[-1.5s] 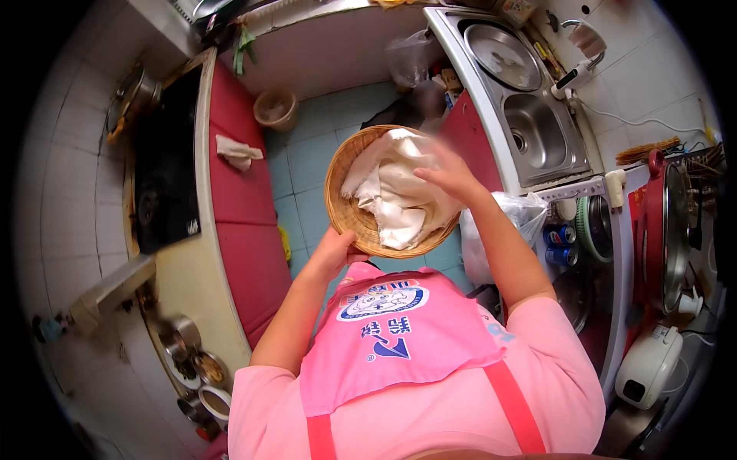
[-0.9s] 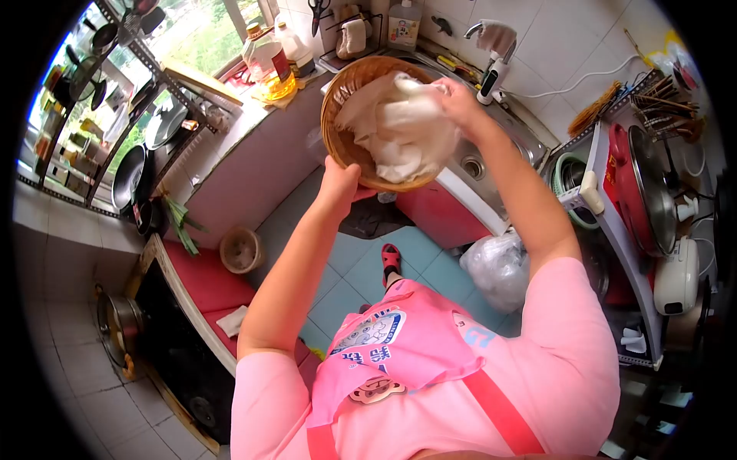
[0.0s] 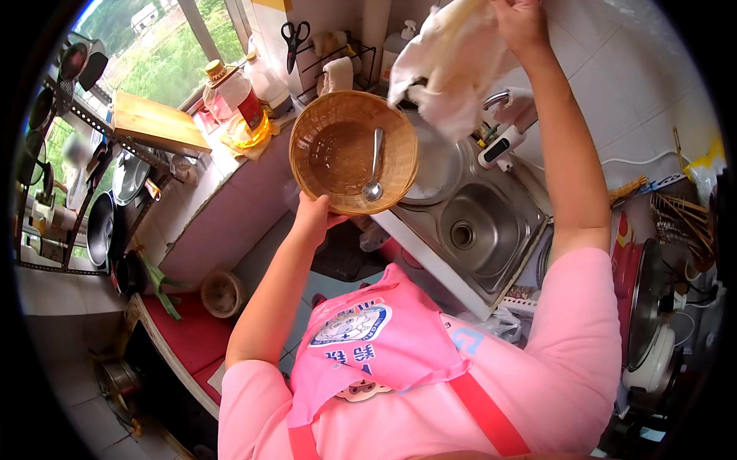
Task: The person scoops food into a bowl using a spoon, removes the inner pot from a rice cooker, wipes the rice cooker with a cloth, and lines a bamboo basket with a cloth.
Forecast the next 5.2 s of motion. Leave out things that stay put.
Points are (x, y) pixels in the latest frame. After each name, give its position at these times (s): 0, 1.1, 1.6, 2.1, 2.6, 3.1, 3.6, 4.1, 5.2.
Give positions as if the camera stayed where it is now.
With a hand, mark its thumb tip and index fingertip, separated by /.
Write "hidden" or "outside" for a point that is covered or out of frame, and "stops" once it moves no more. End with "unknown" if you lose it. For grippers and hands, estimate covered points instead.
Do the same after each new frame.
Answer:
round woven bamboo basket: (354, 153) (338, 167) (332, 158) (351, 109) (430, 96) (434, 91) (329, 145) (242, 294) (219, 430)
white steamer cloth: (451, 63) (304, 96) (336, 175) (403, 64) (475, 67) (488, 84) (461, 97) (231, 295) outside
metal spoon: (375, 170) (375, 170) hidden hidden hidden (457, 65) (440, 44) (212, 313) outside
left hand: (332, 198)/(333, 184) (308, 199)/(307, 184) (298, 208)/(297, 192) (317, 136)/(304, 112) (386, 76)/(395, 45) (388, 67)/(398, 35) (283, 181)/(276, 159) (243, 354)/(243, 341) (250, 459)/(244, 452)
right hand: (457, 1)/(463, 6) (266, 10)/(295, 8) (362, 152)/(357, 149) (422, 116)/(422, 107) (482, 83)/(490, 81) (495, 96)/(494, 89) (448, 116)/(445, 95) (240, 296)/(233, 296) (198, 451)/(192, 455)

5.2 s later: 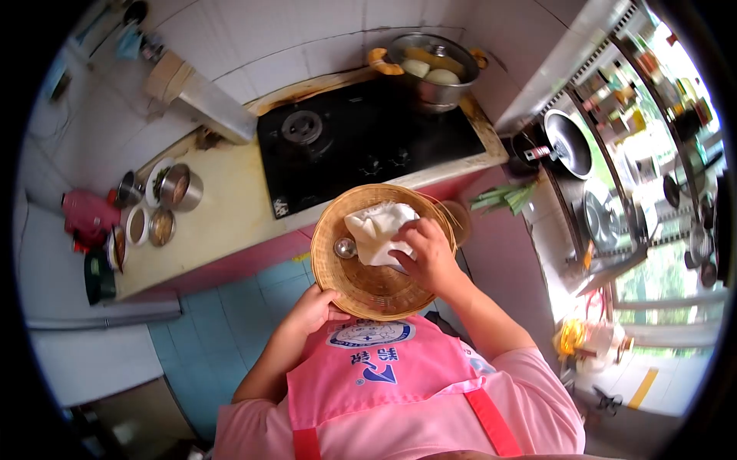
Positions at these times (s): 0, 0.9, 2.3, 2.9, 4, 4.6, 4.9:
round woven bamboo basket: (381, 252) (266, 234) (219, 210) stops
white steamer cloth: (380, 232) (254, 222) (164, 184) (154, 200) (139, 190) (176, 200) (165, 151)
metal spoon: (348, 248) (240, 244) stops
left hand: (337, 290)/(344, 279) (238, 278)/(244, 268) (189, 200)/(179, 185) (153, 178)/(153, 167) (113, 196)/(117, 190) (148, 181)/(148, 174) (140, 162)/(138, 157)
right hand: (399, 254)/(398, 240) (280, 230)/(278, 223) (152, 179)/(152, 164) (162, 182)/(160, 161) (187, 174)/(172, 158) (210, 109)/(213, 118) (191, 144)/(195, 140)

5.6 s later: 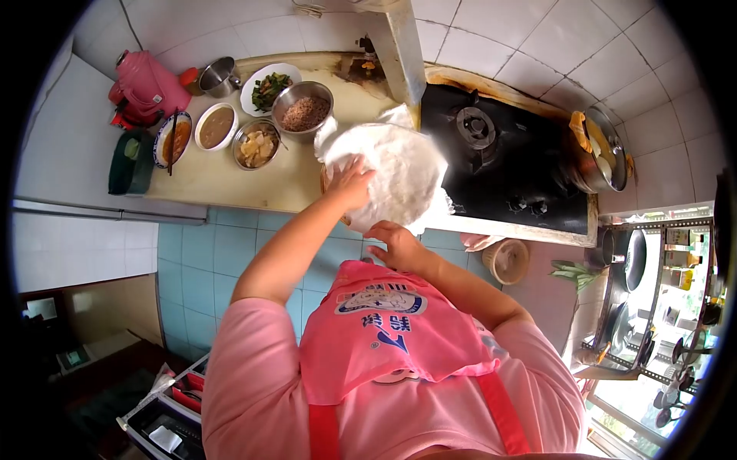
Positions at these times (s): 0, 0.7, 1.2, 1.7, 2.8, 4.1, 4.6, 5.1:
white steamer cloth: (388, 172) (384, 175) (379, 165) (379, 158) (387, 162) stops
metal spoon: hidden hidden hidden hidden hidden (426, 165) (391, 194) (210, 364)
left hand: (363, 186)/(371, 171) (341, 209)/(343, 213) (367, 190)/(372, 196) (387, 164)/(392, 175) (379, 177)/(386, 183) (405, 198)/(402, 172) (381, 232)/(378, 222) (246, 326)/(263, 311)
right hand: (373, 251)/(368, 237) (390, 219)/(386, 206) (373, 247)/(361, 245) (381, 196)/(377, 191) (374, 193)/(371, 190) (440, 174)/(437, 170) (421, 215)/(416, 218) (267, 350)/(274, 351)

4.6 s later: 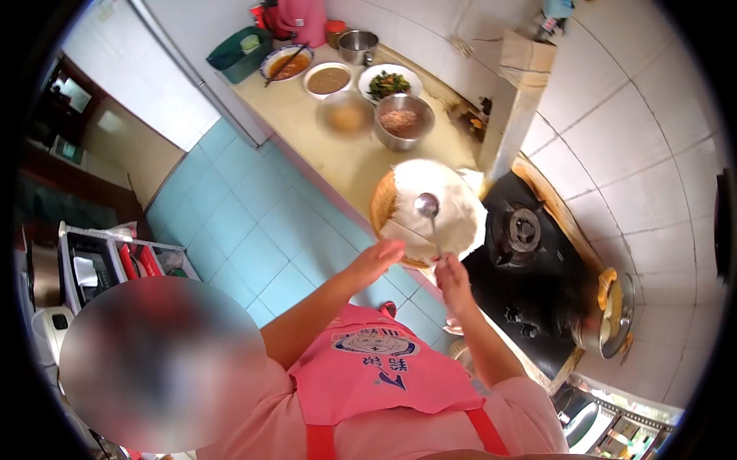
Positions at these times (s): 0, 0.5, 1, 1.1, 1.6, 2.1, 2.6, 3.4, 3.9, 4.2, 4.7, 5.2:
metal spoon: (433, 224) (219, 246) (176, 202) (181, 190) (194, 155) (182, 155) (186, 164) (315, 182) hidden hidden hidden hidden
pink cabinet door: (309, 175) (309, 175) (309, 175) (309, 175) (311, 172) (304, 166) (296, 209) (296, 209) (296, 209) (296, 209) (296, 209) (278, 173)
left hand: (401, 251)/(402, 244) (237, 240)/(260, 240) (185, 202)/(197, 199) (189, 189)/(201, 187) (201, 153)/(212, 154) (187, 155)/(198, 158) (189, 161)/(199, 163) (231, 182)/(237, 189) (239, 174)/(246, 181) (238, 178)/(244, 185) (224, 147)/(232, 153) (218, 122)/(226, 130)
right hand: (439, 262)/(434, 262) (237, 271)/(240, 277) (213, 197)/(220, 190) (218, 177)/(225, 166) (256, 132)/(265, 116) (252, 132)/(263, 117) (207, 180)/(216, 179) (310, 185)/(305, 189) (323, 175)/(330, 174) (297, 165)/(299, 169) (253, 229)/(261, 230) (230, 165)/(236, 164)

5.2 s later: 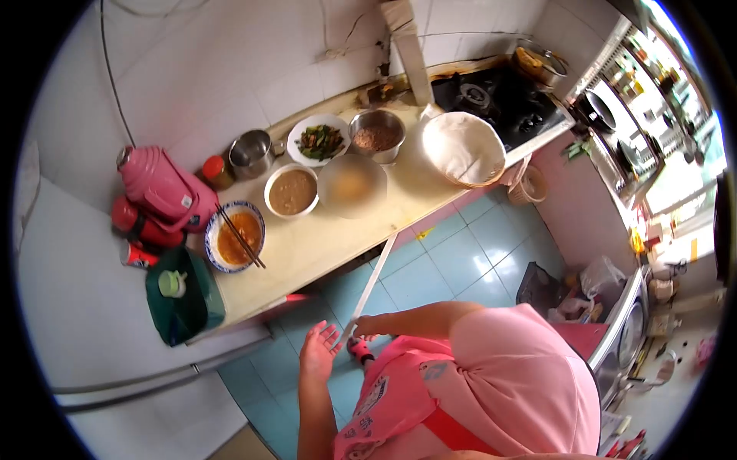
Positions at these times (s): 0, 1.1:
pink cabinet door: (371, 285) (430, 261)
left hand: (314, 330)/(324, 323) (490, 215)/(485, 221)
right hand: (354, 337)/(348, 333) (538, 291)/(533, 284)

